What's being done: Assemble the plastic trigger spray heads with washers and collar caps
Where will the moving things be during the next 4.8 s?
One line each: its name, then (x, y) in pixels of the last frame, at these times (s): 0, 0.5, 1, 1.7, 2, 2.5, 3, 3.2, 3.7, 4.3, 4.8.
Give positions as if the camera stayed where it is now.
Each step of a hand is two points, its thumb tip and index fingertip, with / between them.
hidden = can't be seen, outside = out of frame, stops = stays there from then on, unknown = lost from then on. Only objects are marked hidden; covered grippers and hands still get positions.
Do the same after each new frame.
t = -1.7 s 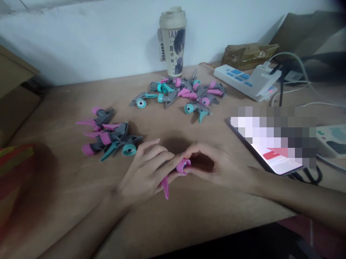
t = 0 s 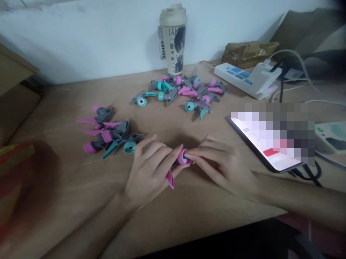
pink and grey trigger spray head: (177, 163) (172, 158) (171, 155) (177, 160) (172, 157) (178, 161) (185, 163) (189, 162) (185, 162) (177, 156) (194, 150)
white washer: (184, 157) (182, 155) (180, 152) (184, 156) (181, 154) (188, 154) hidden hidden hidden (184, 154) (192, 156)
left hand: (182, 161)/(184, 149) (181, 161)/(185, 146) (181, 159)/(182, 146) (182, 162)/(185, 150) (182, 161)/(184, 148) (183, 162)/(186, 152) (187, 161)/(190, 153) (186, 161)/(191, 157) (184, 161)/(189, 152) (183, 164)/(183, 150) (170, 154)/(169, 145)
right hand: (195, 160)/(183, 158) (192, 156)/(183, 154) (192, 159)/(187, 158) (193, 159)/(184, 158) (192, 159)/(183, 157) (185, 161)/(179, 145) (189, 163)/(183, 150) (191, 163)/(185, 149) (189, 158)/(189, 146) (187, 173)/(181, 144) (195, 157)/(195, 152)

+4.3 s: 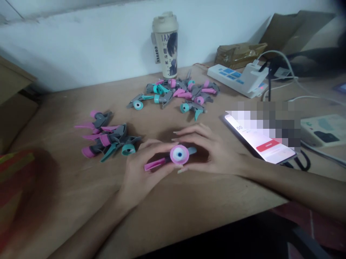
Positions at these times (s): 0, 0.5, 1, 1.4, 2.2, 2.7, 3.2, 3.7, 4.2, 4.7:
pink and grey trigger spray head: (173, 156) (188, 147) (182, 149) (191, 146) (187, 150) (186, 156) (194, 140) (194, 144) (186, 152) (188, 160)
white washer: (179, 154) (188, 155) (181, 157) hidden hidden hidden (169, 149) (168, 145) (182, 159) (184, 165)
left hand: (179, 163)/(178, 150) (165, 154)/(164, 146) (178, 160)/(182, 150) (179, 163)/(181, 153) (179, 163)/(180, 156) (173, 161)/(177, 161) (164, 146)/(167, 153) (168, 149)/(170, 149) (175, 160)/(179, 162) (180, 167)/(180, 163)
right hand: (183, 171)/(176, 144) (190, 156)/(189, 151) (183, 168)/(176, 144) (185, 157)/(178, 143) (182, 162)/(183, 153) (184, 165)/(179, 158) (190, 144)/(192, 121) (183, 163)/(180, 145) (181, 176)/(176, 154) (181, 181)/(175, 160)

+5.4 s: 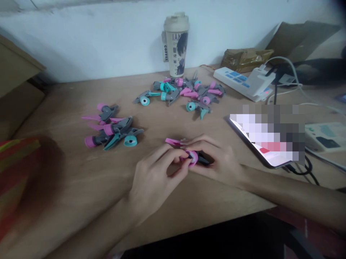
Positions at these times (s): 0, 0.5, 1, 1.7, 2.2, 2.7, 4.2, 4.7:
pink and grey trigger spray head: (192, 155) (172, 132) (115, 118) (116, 115) stops
white washer: (191, 157) (171, 133) (109, 120) hidden hidden hidden hidden hidden
teal and grey trigger spray head: (198, 108) (198, 108) (198, 108) (193, 110) (183, 150) (193, 136) (215, 104) (215, 104)
pink and grey trigger spray head: (217, 89) (217, 89) (217, 89) (217, 89) (217, 89) (217, 89) hidden (179, 156)
left hand: (187, 163)/(187, 161) (165, 147)/(167, 138) (168, 160)/(170, 170) (176, 153)/(170, 164) (167, 143)/(167, 139) (169, 147)/(173, 142) (171, 150)/(174, 149) (154, 91)/(155, 93)
right hand: (187, 168)/(184, 152) (168, 141)/(167, 132) (108, 132)/(117, 114) (186, 116)/(185, 107) (174, 158)/(174, 143) (185, 140)/(184, 131) unknown

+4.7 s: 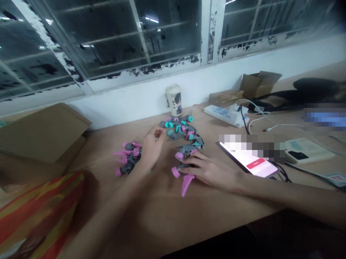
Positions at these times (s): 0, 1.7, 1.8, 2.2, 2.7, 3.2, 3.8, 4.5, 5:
pink and grey trigger spray head: (184, 175) (188, 146) (187, 146) (197, 146) stops
pink and grey trigger spray head: hidden hidden hidden (182, 132) (186, 172) (180, 174) (181, 174) stops
teal and grey trigger spray head: hidden (171, 126) (172, 127) (171, 131) (169, 137) stops
left hand: (165, 132)/(165, 132) (174, 129)/(171, 126) (176, 131)/(173, 128) (165, 138)/(165, 134) (176, 175)/(176, 165) (174, 173)/(176, 170) (181, 177)/(181, 176) (180, 186)/(180, 183) (177, 188)/(181, 181)
right hand: (191, 174)/(179, 171) (184, 153)/(182, 136) (182, 153)/(181, 136) (185, 133)/(180, 127) (183, 164)/(181, 166) (173, 194)/(175, 173) (184, 184)/(180, 174) (184, 185)/(180, 183) (184, 185)/(181, 181)

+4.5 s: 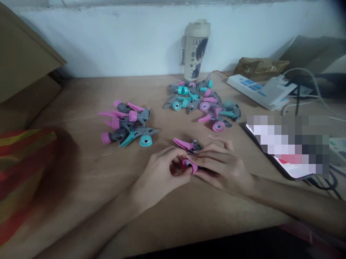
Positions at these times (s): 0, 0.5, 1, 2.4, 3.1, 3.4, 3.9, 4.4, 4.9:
pink and grey trigger spray head: (192, 159) (193, 157) (195, 156) (196, 147) (192, 154) (192, 155) (191, 157) (192, 155) (193, 151)
white washer: (189, 165) hidden hidden (178, 141) (193, 159) (193, 159) (193, 160) (194, 159) (168, 129)
left hand: (188, 169)/(190, 165) (184, 170)/(192, 163) (185, 165)/(186, 166) (178, 144)/(180, 137) (189, 161)/(188, 151) (191, 161)/(193, 160) (187, 162)/(190, 162) (191, 162)/(193, 161) (190, 160)/(189, 160)
right hand: (195, 169)/(190, 166) (195, 168)/(191, 163) (196, 165)/(189, 158) (197, 159)/(200, 148) (194, 168)/(193, 153) (195, 168)/(192, 153) (196, 170)/(191, 154) (196, 169)/(191, 153) (196, 165)/(192, 152)

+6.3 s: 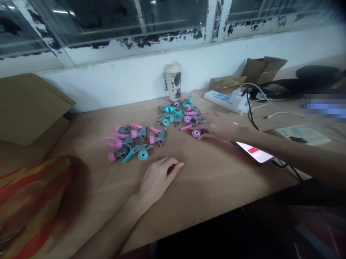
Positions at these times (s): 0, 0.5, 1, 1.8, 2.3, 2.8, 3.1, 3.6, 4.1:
pink and grey trigger spray head: (197, 131) (184, 159) (186, 152) (194, 147) (191, 151) (189, 151) (189, 149) (189, 147) (189, 145)
pink and grey trigger spray head: (158, 136) (158, 136) (161, 133) (147, 138) stops
white washer: (196, 134) (183, 162) (186, 157) (191, 149) (189, 150) (187, 151) (186, 151) (189, 148) (189, 146)
left hand: (180, 165)/(178, 171) (175, 157)/(176, 158) (169, 138)/(163, 127) (185, 152)/(181, 153) (190, 160)/(189, 151) (187, 160)/(189, 151) (188, 158)/(186, 149) (186, 157)/(189, 151) (185, 157)/(191, 151)
right hand: (199, 138)/(193, 130) (186, 172)/(183, 159) (182, 165)/(182, 154) (187, 158)/(185, 148) (189, 163)/(186, 155) (188, 161)/(186, 157) (188, 161)/(186, 151) (189, 162)/(190, 151) (188, 159)/(190, 150)

